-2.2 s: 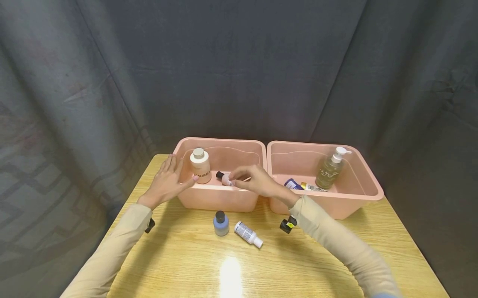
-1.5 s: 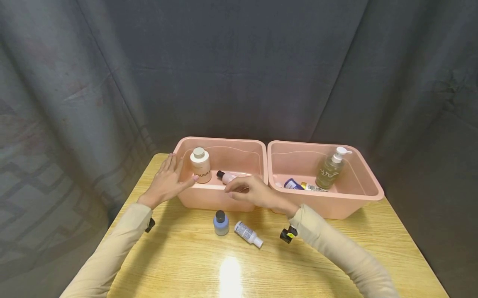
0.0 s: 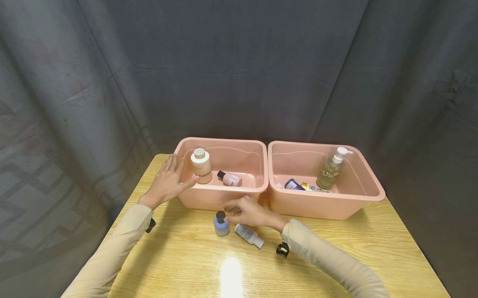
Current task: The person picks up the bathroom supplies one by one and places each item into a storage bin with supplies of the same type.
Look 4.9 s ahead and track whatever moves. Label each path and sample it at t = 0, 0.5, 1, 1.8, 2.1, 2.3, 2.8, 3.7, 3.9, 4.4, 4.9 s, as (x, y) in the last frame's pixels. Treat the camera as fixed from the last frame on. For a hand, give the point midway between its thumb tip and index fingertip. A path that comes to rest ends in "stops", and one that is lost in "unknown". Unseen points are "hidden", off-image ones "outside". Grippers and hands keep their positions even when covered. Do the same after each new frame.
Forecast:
blue bottle with black cap: (222, 224) (222, 224) (222, 225) (221, 225) (221, 225) (220, 224) (219, 221) (219, 210) (219, 209) (220, 205) (221, 196)
right hand: (225, 215) (221, 219) (220, 221) (220, 221) (219, 220) (219, 219) (218, 217) (219, 204) (220, 201) (222, 194) (224, 182)

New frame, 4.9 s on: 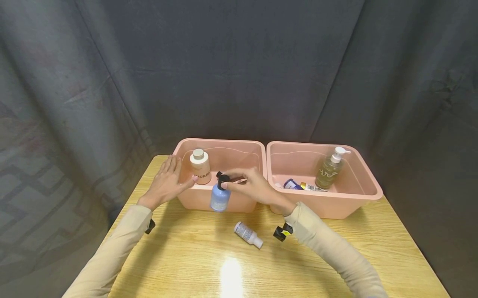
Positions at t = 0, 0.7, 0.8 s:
blue bottle with black cap: (220, 195) (223, 180) (223, 178)
right hand: (223, 182) (227, 167) (228, 166)

